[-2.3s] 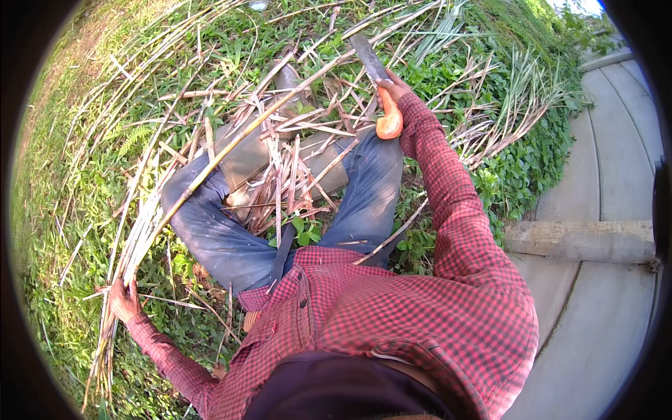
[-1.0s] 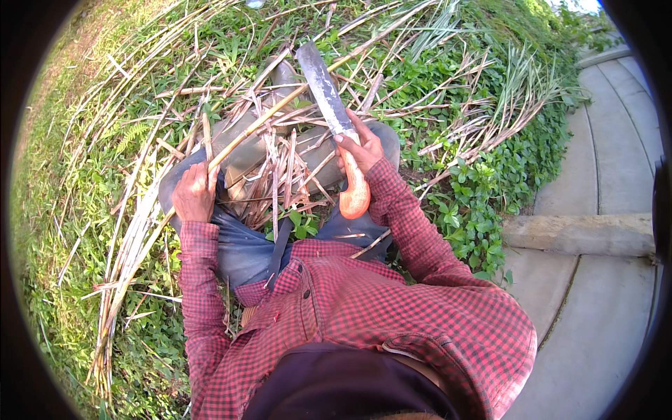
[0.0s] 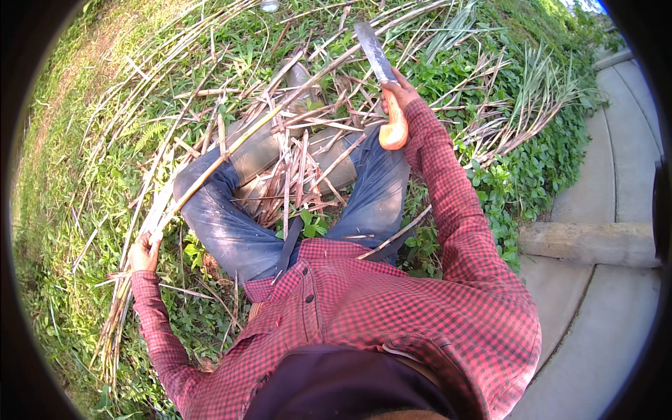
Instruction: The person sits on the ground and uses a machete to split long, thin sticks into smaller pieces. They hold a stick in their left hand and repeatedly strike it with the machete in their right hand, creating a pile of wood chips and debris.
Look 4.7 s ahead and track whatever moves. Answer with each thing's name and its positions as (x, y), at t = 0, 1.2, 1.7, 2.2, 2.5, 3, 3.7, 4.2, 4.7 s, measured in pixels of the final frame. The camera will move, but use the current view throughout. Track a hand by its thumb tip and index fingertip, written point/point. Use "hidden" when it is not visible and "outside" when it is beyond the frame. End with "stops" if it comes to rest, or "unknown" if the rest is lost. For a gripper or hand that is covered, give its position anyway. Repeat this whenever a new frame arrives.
machete with orange handle: (384, 78) (344, 118) (394, 88) (368, 85) (346, 89) (335, 105) (300, 141) (350, 75) (276, 155)
long thin cane stalk: (252, 130) (264, 152) (250, 135) (239, 132) (241, 142) (241, 141) (245, 149) (225, 139) (219, 164)
left hand: (155, 238)/(151, 236) (187, 227)/(185, 250) (178, 225)/(170, 231) (174, 240)/(166, 245) (174, 241)/(165, 246) (181, 234)/(171, 242) (191, 222)/(182, 232) (178, 223)/(169, 227) (185, 228)/(175, 231)
right hand: (382, 84)/(392, 69) (346, 132)/(348, 104) (387, 99)/(402, 77) (363, 92)/(376, 76) (340, 100)/(354, 82) (323, 122)/(338, 99) (306, 156)/(309, 124) (343, 88)/(358, 68) (290, 166)/(285, 134)

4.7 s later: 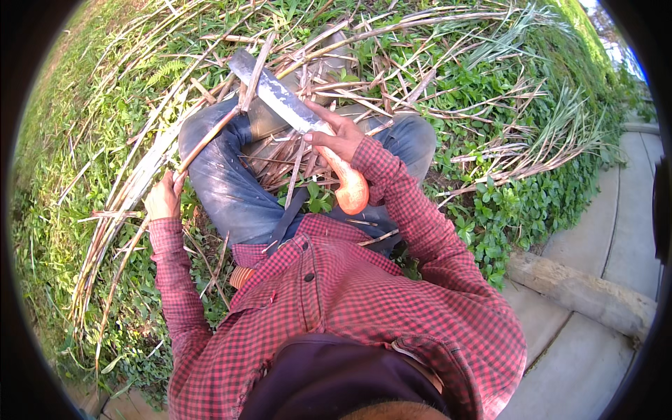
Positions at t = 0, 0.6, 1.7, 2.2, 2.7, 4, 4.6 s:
machete with orange handle: (299, 118) (306, 114) (322, 108) (434, 49) (372, 86) (416, 150) (400, 131)
long thin cane stalk: (233, 113) (228, 85) (261, 88) (278, 69) (277, 101) (311, 89) (306, 94)
left hand: (182, 175)/(171, 176) (151, 179)/(140, 172) (199, 147)/(186, 127) (248, 92)/(235, 94) (221, 153)/(211, 154) (326, 75)/(330, 88) (301, 69)/(297, 75)
right hand: (312, 134)/(314, 98) (320, 129)/(321, 92) (329, 126)/(335, 91) (425, 50)/(442, 43) (368, 98)/(378, 77) (406, 165)/(428, 144) (393, 149)/(412, 127)

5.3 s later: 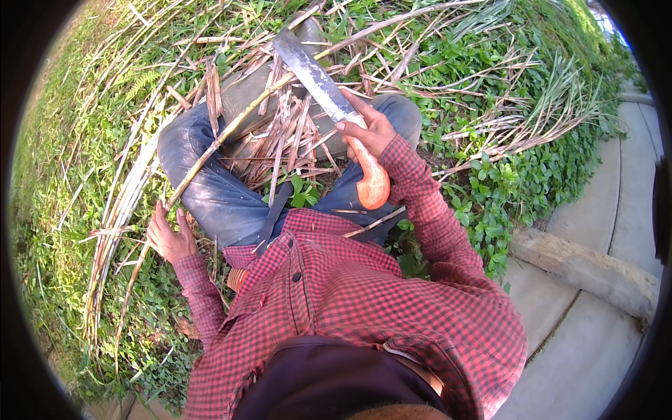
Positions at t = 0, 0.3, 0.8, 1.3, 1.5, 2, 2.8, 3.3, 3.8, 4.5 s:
machete with orange handle: (336, 108) (373, 78) (369, 80) (343, 92) (331, 101) (332, 97) (398, 65) (355, 79) (320, 111) (379, 62)
long thin cane stalk: (247, 112) (250, 105) (247, 92) (254, 90) (251, 90) (259, 83) (305, 63) (289, 72) (265, 93) (262, 98)
left hand: (178, 208)/(159, 200) (167, 204)/(161, 207) (159, 200)/(161, 209) (158, 204)/(160, 210) (158, 205)/(159, 215) (156, 199)/(154, 224) (170, 201)/(163, 207) (170, 203)/(163, 206) (179, 202)/(166, 194) (178, 190)/(172, 219)
right hand: (343, 127)/(348, 94) (366, 91)/(383, 69) (364, 97)/(379, 67) (347, 114)/(356, 82) (344, 116)/(350, 79) (351, 115)/(350, 79) (391, 73)/(403, 55) (362, 93)/(361, 63) (326, 127)/(330, 90) (375, 77)/(386, 53)

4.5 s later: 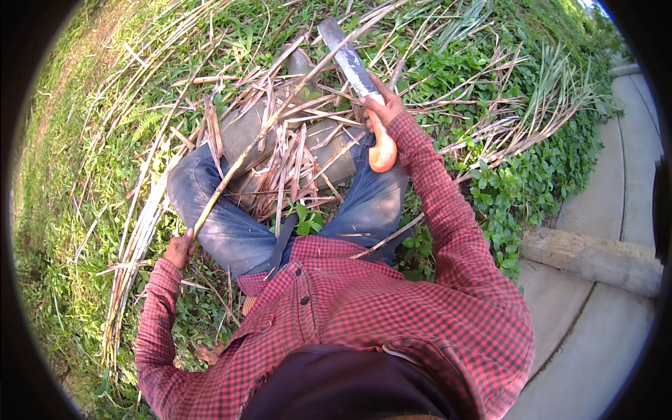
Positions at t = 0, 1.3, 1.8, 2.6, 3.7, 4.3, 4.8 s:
machete with orange handle: (364, 87) (308, 139) (312, 129) (390, 72) outside (320, 93) (318, 89)
long thin cane stalk: (260, 134) (243, 136) (242, 119) (223, 187) (96, 75) hidden hidden
left hand: (190, 227)/(187, 254) (176, 245)/(171, 264) (167, 241)/(167, 255) (153, 290)/(141, 295) (32, 181)/(33, 182) (94, 287)/(93, 291) (155, 198)/(152, 200)
right hand: (362, 103)/(370, 77) (324, 155)/(319, 118) (320, 147)/(320, 114) (397, 81)/(394, 66) outside (323, 108)/(325, 78) (311, 107)/(322, 82)

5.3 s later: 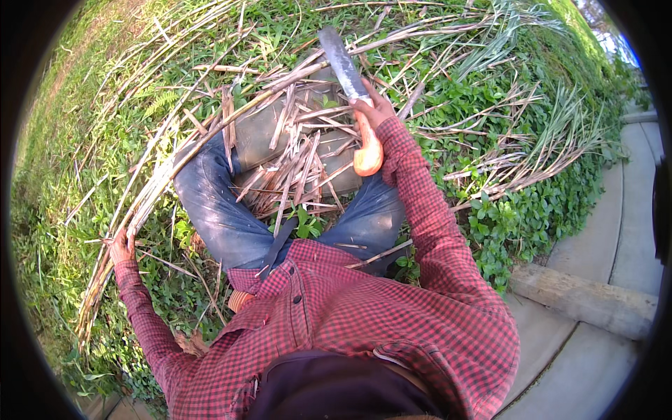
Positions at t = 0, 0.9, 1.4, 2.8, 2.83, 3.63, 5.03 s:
machete with orange handle: (356, 92) (315, 134) (333, 110) (383, 89) (375, 91) (270, 160) (365, 110)
long thin cane stalk: (250, 106) (242, 117) (243, 120) (247, 112) (246, 116) (258, 114) (267, 98)
left hand: (132, 232)/(125, 226) (138, 240)/(131, 241) (146, 238)/(138, 237) (155, 191)/(148, 209) (155, 194)/(147, 212) (160, 197)/(145, 212) (132, 223)/(125, 218)
right hand: (347, 105)/(359, 83) (318, 147)/(321, 117) (333, 124)/(342, 92) (369, 97)/(391, 81) (361, 102)/(382, 84) (283, 181)/(284, 145) (357, 126)/(375, 98)

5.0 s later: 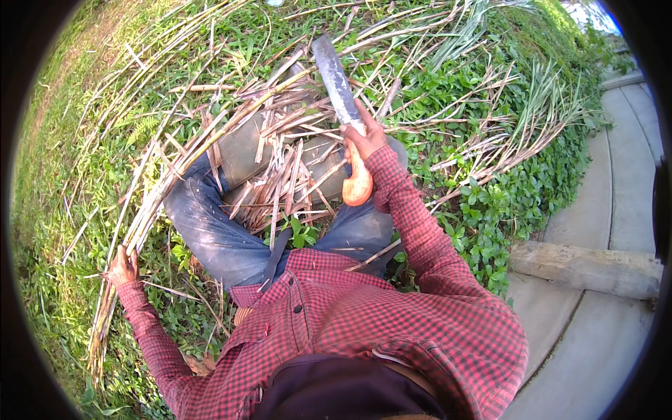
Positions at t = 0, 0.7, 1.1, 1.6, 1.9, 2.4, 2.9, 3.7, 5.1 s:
machete with orange handle: (348, 113) (309, 128) (360, 101) (332, 114) (247, 176) (300, 145) (361, 88) (261, 163) (368, 64)
long thin cane stalk: (248, 111) (217, 136) (225, 130) (222, 133) (199, 154) (205, 149) (212, 140) (207, 147) (232, 123)
left hand: (128, 252)/(120, 247) (143, 235)/(131, 226) (142, 222)/(140, 226) (143, 220)/(143, 230) (141, 223)/(142, 227) (147, 217)/(152, 231) (155, 227)/(145, 227) (154, 229)/(146, 231) (157, 229)/(147, 225)
right hand: (342, 130)/(356, 101) (308, 143)/(321, 113) (348, 113)/(366, 95) (327, 131)/(342, 105) (260, 190)/(260, 155) (302, 162)/(309, 129) (352, 98)/(368, 79) (276, 175)/(272, 138) (366, 73)/(374, 55)

